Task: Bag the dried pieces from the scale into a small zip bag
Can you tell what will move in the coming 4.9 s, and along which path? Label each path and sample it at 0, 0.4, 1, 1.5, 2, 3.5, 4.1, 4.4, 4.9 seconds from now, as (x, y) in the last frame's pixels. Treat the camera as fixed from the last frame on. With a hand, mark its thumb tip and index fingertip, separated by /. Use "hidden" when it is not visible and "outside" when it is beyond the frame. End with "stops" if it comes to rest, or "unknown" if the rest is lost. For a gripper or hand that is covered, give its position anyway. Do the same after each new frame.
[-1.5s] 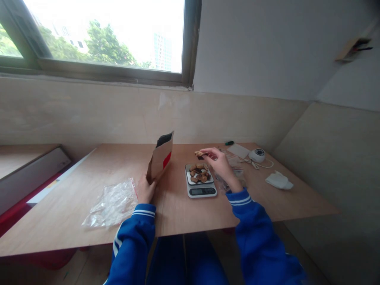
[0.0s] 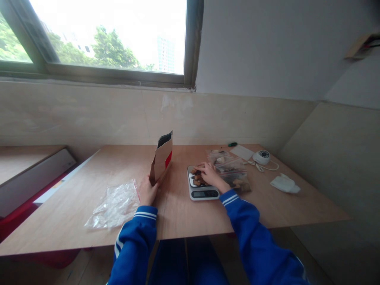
small clear zip bag: hidden hidden hidden hidden hidden (118, 204) (116, 204) (119, 204) (179, 198)
small dried brown piece: hidden hidden hidden hidden hidden (207, 182) (224, 200) (227, 208) (231, 208)
left hand: (158, 180)/(154, 177) (158, 180)/(154, 176) (158, 180)/(154, 176) (157, 179)/(152, 177) (156, 177)/(148, 171) (144, 202)/(145, 197) (143, 202)/(140, 196) (142, 202)/(141, 203) (177, 215)/(174, 216)
right hand: (202, 171)/(194, 168) (199, 172)/(194, 169) (203, 173)/(197, 168) (224, 188)/(217, 184) (226, 188)/(219, 186) (207, 182)/(206, 179) (225, 201)/(223, 198) (229, 212)/(227, 207) (194, 220)/(191, 212)

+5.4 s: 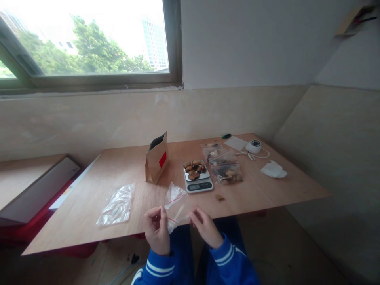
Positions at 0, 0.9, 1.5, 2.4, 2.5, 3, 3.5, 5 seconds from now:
small clear zip bag: (176, 206) (154, 213) (159, 213) (155, 217) (157, 217) (162, 217) (166, 217) (172, 187)
large square dried slice: (193, 176) (195, 176) (200, 204) stops
small dried brown piece: (220, 198) (219, 197) (218, 197) (199, 173) (199, 173) (199, 173) (199, 173) hidden
left hand: (164, 209)/(161, 210) (151, 220)/(149, 220) (154, 217)/(152, 218) (148, 222)/(145, 223) (149, 221)/(146, 222) (155, 221)/(151, 228) (154, 219)/(150, 225) (162, 183)/(161, 187)
right hand: (191, 210)/(191, 218) (201, 176)/(200, 177) (219, 199)/(216, 195) (207, 178)/(203, 174) (214, 182)/(209, 179) (221, 189)/(215, 187) (221, 189)/(215, 188) (199, 175)/(197, 164)

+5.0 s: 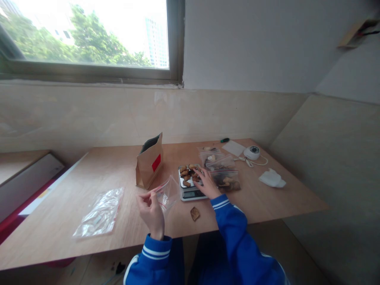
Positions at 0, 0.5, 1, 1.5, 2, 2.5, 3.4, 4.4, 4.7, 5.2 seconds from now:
bunch of dried brown pieces: (189, 174) (191, 174) (180, 186) (186, 178) (187, 176) (189, 175) (184, 172) (187, 173) (166, 199) (162, 200)
left hand: (154, 191)/(152, 196) (156, 191)/(154, 196) (161, 191)/(161, 195) (157, 195)/(156, 199) (156, 198)/(154, 200) (157, 195)/(156, 198) (154, 193)/(154, 195) (154, 195)/(155, 197) (156, 195)/(156, 196) (149, 197)/(150, 201)
right hand: (195, 181)/(193, 169) (196, 178)/(195, 172) (174, 190)/(173, 179) (183, 186)/(181, 172) (188, 181)/(184, 178) (190, 178)/(186, 176) (182, 174)/(181, 164) (182, 174)/(182, 169) (164, 195)/(165, 192) (191, 167)/(188, 164)

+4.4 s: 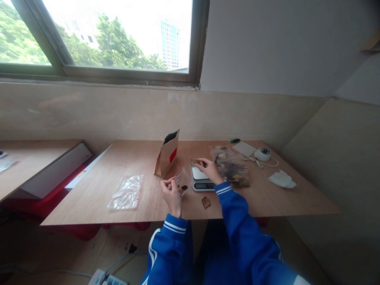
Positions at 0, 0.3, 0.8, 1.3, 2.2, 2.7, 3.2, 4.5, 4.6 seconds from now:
small clear zip bag: (182, 184) (181, 183) (179, 184) (180, 185) (189, 202) (198, 201) (199, 203) (197, 207) (198, 207)
bunch of dried brown pieces: (201, 165) (183, 184) (179, 184) (181, 187) (189, 206) (197, 205) (196, 208) stops
left hand: (173, 180)/(173, 182) (174, 180)/(174, 181) (168, 181)/(169, 185) (170, 182)/(169, 186) (183, 184)/(184, 186) (183, 187)/(186, 189) (178, 190)/(180, 190) (176, 198)/(177, 197) (177, 198)/(177, 197)
right hand: (195, 165)/(196, 162) (181, 181)/(181, 179) (203, 161)/(201, 158) (199, 167)/(196, 164) (203, 184)/(206, 187) (223, 184)/(223, 196) (221, 190)/(216, 187) (223, 195)/(219, 194) (225, 196)/(221, 194)

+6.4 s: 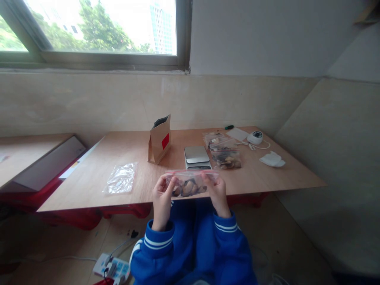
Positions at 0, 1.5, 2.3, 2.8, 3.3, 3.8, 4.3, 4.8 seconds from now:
small clear zip bag: (189, 184) (189, 186) (190, 189) (189, 189) (188, 190) (191, 187) (235, 167) (236, 168)
bunch of dried brown pieces: (189, 188) (189, 190) (190, 191) (189, 191) (189, 193) (191, 190) (233, 171) (234, 171)
left hand: (176, 178)/(177, 177) (180, 180)/(180, 183) (183, 184)/(181, 179) (182, 183)/(181, 183) (186, 182)/(185, 183) (187, 181)/(187, 181) (159, 173)/(158, 170) (161, 157)/(151, 148)
right hand: (202, 174)/(200, 175) (196, 178)/(194, 177) (197, 181)/(194, 180) (194, 179)/(193, 181) (188, 180)/(188, 181) (190, 179)/(189, 180) (237, 155)/(244, 153) (198, 188)/(194, 184)

